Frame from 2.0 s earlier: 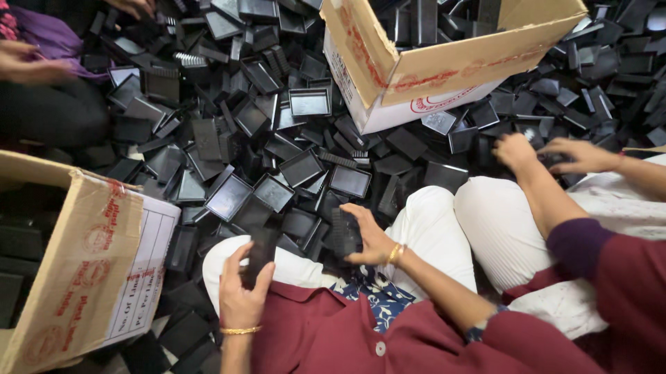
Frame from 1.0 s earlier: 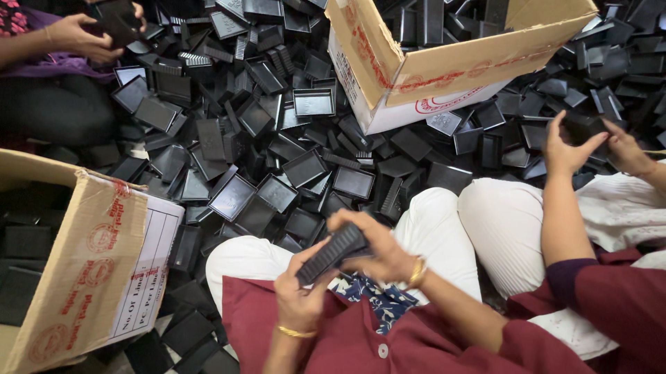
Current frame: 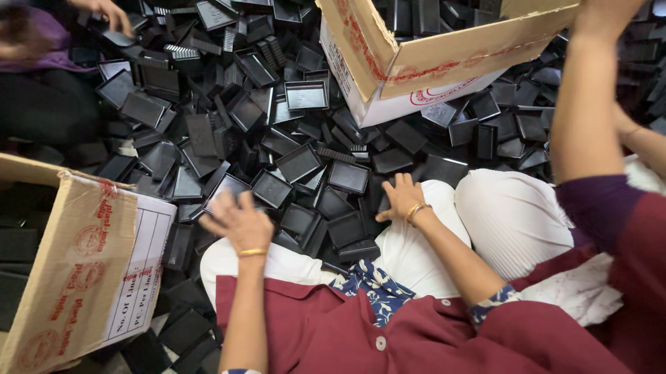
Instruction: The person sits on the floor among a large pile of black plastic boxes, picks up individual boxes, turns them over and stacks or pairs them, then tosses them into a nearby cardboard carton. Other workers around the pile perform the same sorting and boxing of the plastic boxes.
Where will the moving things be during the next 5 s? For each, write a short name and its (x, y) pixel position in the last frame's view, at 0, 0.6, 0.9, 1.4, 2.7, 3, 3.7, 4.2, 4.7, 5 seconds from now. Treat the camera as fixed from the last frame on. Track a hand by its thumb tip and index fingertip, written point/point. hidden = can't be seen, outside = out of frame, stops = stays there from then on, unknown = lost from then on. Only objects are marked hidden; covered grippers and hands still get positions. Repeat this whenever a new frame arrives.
black plastic box lid: hidden (317, 234) (315, 224) (335, 243) hidden hidden hidden hidden hidden hidden
black ribbed plastic box half: hidden (378, 238) (373, 240) (348, 233) hidden hidden hidden hidden hidden hidden
black plastic box lid: hidden hidden hidden hidden hidden (308, 227) (254, 272) (273, 249) (337, 247) (334, 237)
black ribbed plastic box half: hidden hidden hidden hidden hidden hidden hidden (370, 202) (357, 256) (360, 236)
left hand: (261, 210)/(249, 197) (323, 251)/(310, 237) (311, 228)/(304, 218) (346, 262)/(333, 229) (306, 208)/(296, 196) (320, 245)/(314, 226) (250, 249)/(248, 239) (286, 257)/(258, 228) (350, 251)/(333, 223) (351, 249)/(332, 221)
right hand: (381, 221)/(383, 184) (393, 244)/(390, 231) (389, 253)/(379, 231) (353, 258)/(343, 203) (378, 80)/(404, 44) (357, 229)/(357, 197) (368, 222)/(372, 191) (368, 218)/(376, 204) (367, 263)/(344, 213) (367, 254)/(348, 202)

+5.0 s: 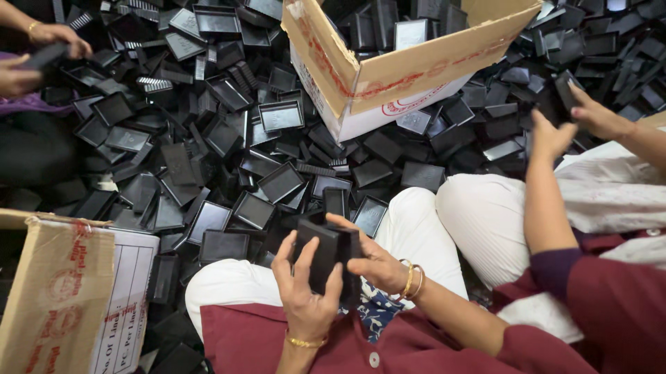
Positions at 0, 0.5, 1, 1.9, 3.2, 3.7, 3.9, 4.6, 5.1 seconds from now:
black plastic box lid: (316, 257) (331, 261) (327, 234) hidden hidden hidden hidden hidden hidden
black ribbed plastic box half: (343, 252) (343, 256) (328, 230) hidden hidden hidden hidden hidden hidden
black plastic box lid: hidden hidden hidden (293, 246) (318, 248) (322, 245) (327, 198) hidden hidden
black ribbed plastic box half: hidden hidden hidden (351, 206) (321, 244) (322, 239) (329, 194) hidden hidden
black ribbed plastic box half: hidden hidden hidden hidden hidden hidden hidden (319, 207) (327, 237)
left hand: (335, 268)/(313, 242) (346, 281)/(333, 246) (313, 263)/(297, 240) (307, 254)/(291, 242) (318, 272)/(293, 248) (310, 261)/(295, 239) (292, 248)/(270, 225) (316, 263)/(303, 253) (321, 268)/(307, 239)
right hand: (351, 271)/(329, 219) (356, 282)/(339, 222) (351, 227)/(343, 205) (339, 219)/(346, 199) (339, 242)/(326, 212) (342, 242)/(337, 220) (349, 194)/(343, 176) (312, 226)/(329, 202) (332, 259)/(318, 215)

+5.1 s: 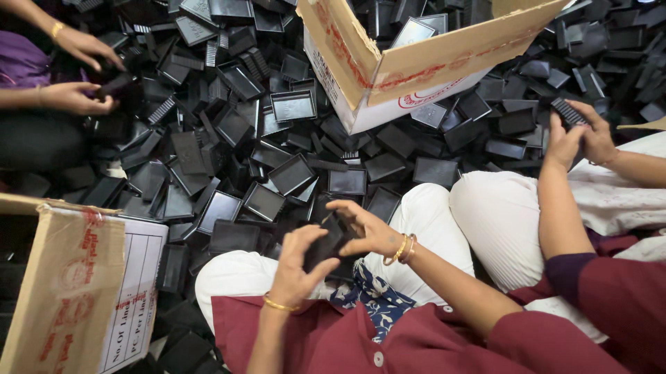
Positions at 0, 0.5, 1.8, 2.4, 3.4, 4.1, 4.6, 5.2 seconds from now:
black plastic box lid: hidden hidden (319, 247) (252, 262) (317, 261) hidden hidden hidden
black ribbed plastic box half: hidden hidden (344, 243) (330, 258) (332, 252) hidden hidden hidden
black plastic box lid: hidden hidden hidden hidden hidden hidden (304, 200) (319, 241)
left hand: (332, 262)/(318, 232) (343, 264)/(330, 223) (321, 247)/(310, 240) (264, 272)/(246, 256) (338, 282)/(316, 247) (271, 211)/(268, 203) (321, 213)/(301, 203) (323, 269)/(317, 237)
right hand: (343, 253)/(329, 207) (346, 261)/(325, 213) (340, 268)/(346, 254) (325, 275)/(320, 243) (343, 277)/(320, 220) (381, 92)/(409, 58) (344, 259)/(339, 236) (341, 254)/(337, 201)

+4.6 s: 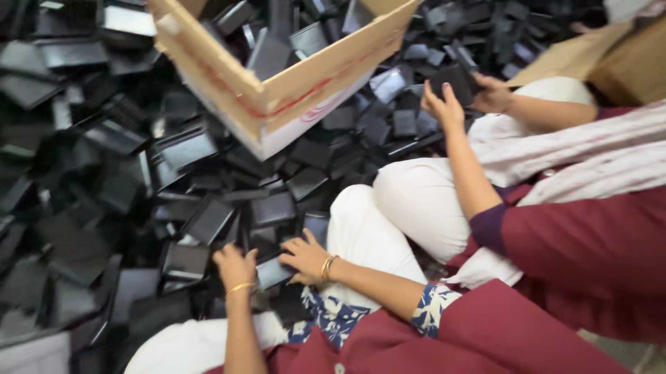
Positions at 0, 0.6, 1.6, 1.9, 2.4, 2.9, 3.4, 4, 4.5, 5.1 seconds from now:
black plastic box lid: (235, 237) (259, 279) hidden hidden hidden hidden hidden hidden hidden hidden
black plastic box lid: hidden hidden (211, 322) (208, 320) (183, 360) (266, 296) (271, 306) (275, 289) (271, 271) hidden
black ribbed plastic box half: hidden hidden hidden hidden (255, 272) (286, 245) (283, 270) (282, 283) (269, 266) hidden
left hand: (257, 244)/(233, 241) (272, 306)/(256, 277) (225, 339)/(191, 319) (225, 335)/(188, 316) (211, 372)/(164, 361) (288, 314)/(259, 293) (297, 322)/(266, 305) (302, 321)/(261, 296) (275, 290)/(240, 275) (270, 277)/(271, 254)
right hand: (295, 282)/(284, 261) (286, 285)/(267, 231) (321, 250)/(304, 236) (288, 240)/(266, 227) (261, 264)/(252, 257) (309, 250)/(274, 250) (300, 303)/(278, 250) (294, 299)/(279, 239) (288, 265)/(275, 241) (286, 217)/(276, 201)

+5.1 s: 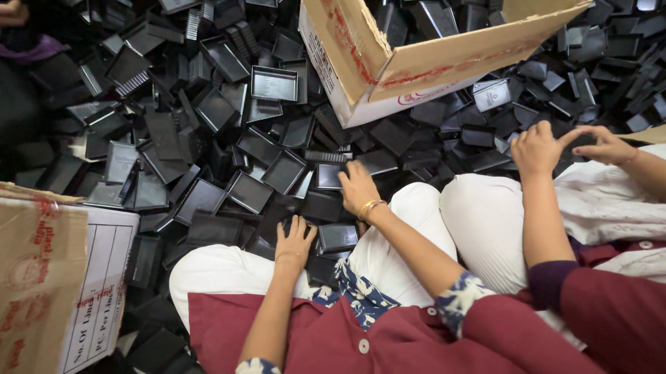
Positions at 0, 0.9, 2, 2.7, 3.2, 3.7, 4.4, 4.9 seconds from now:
black plastic box lid: hidden (304, 231) (300, 235) (317, 251) (332, 237) (328, 230) hidden hidden
black ribbed plastic box half: hidden (364, 218) (374, 227) (335, 249) (342, 235) (328, 225) hidden hidden
left hand: (306, 240)/(314, 220) (310, 247)/(294, 218) (306, 241)/(304, 233) (320, 270)/(320, 229) (339, 263)/(333, 234) (315, 244)/(302, 223) (297, 192)/(291, 178) (325, 214)/(330, 200)
right hand: (341, 191)/(338, 173) (367, 231)/(378, 191) (369, 241)/(376, 208) (334, 269)/(334, 217) (354, 258)/(353, 200) (355, 224)/(345, 207) (323, 184)/(329, 174) (365, 193)/(380, 163)

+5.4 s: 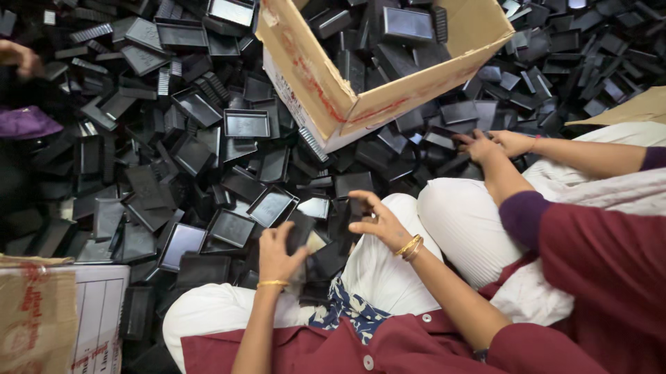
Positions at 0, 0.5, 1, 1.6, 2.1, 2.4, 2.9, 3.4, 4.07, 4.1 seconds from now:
black plastic box lid: (298, 232) (312, 256) (307, 245) hidden hidden hidden hidden hidden hidden hidden
black ribbed plastic box half: (352, 216) (324, 244) (307, 239) hidden hidden hidden hidden hidden hidden hidden
black plastic box lid: hidden hidden hidden hidden hidden (293, 237) (301, 260) (287, 267) (305, 261) (305, 264)
black ribbed plastic box half: hidden hidden hidden hidden (342, 230) (343, 236) (315, 252) (300, 261) (315, 256) (315, 258)
left hand: (310, 249)/(294, 223) (329, 280)/(310, 243) (303, 256)/(288, 236) (295, 245)/(294, 233) (301, 255)/(304, 245) (291, 248)/(290, 233) (314, 278)/(297, 244) (304, 290)/(282, 262) (317, 282)/(294, 248) (321, 283)/(295, 248)
right hand: (352, 230)/(349, 196) (336, 267)/(318, 212) (329, 238)/(319, 219) (317, 267)/(312, 243) (344, 254)/(338, 207) (342, 257)/(341, 210) (316, 276)/(310, 229) (307, 293)/(298, 237) (315, 272)/(311, 226) (317, 267)/(314, 224)

